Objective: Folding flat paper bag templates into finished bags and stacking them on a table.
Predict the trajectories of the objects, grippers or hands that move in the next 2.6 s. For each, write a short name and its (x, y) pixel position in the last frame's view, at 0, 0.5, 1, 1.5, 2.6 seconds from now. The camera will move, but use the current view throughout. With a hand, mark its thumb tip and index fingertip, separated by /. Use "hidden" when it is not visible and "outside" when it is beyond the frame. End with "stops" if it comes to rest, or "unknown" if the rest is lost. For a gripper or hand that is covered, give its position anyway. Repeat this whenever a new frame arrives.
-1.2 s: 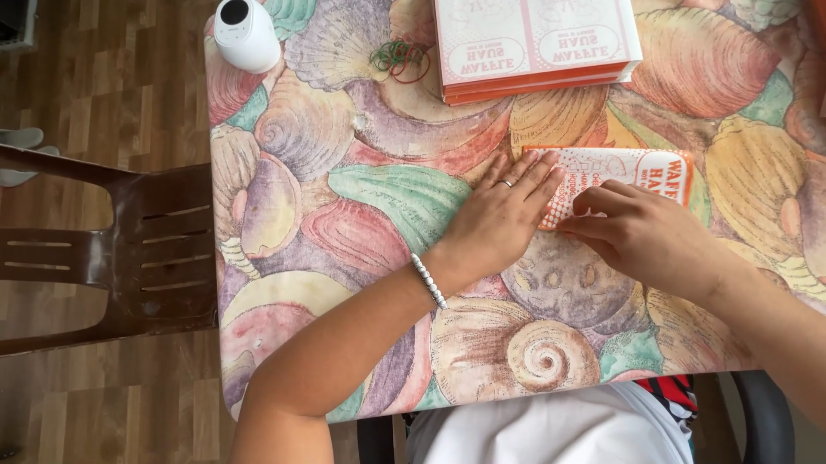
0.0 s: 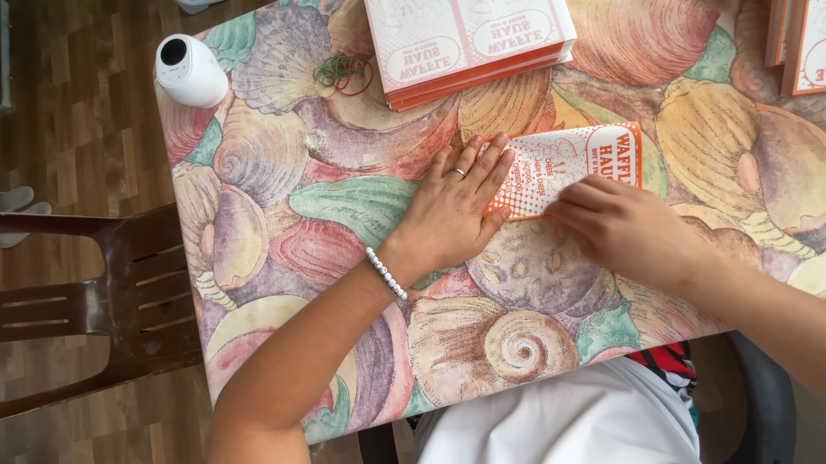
right hand: (562, 225)/(545, 215) (629, 232)/(607, 204) (590, 193)/(571, 169) (610, 134)/(602, 140) (745, 17)/outside

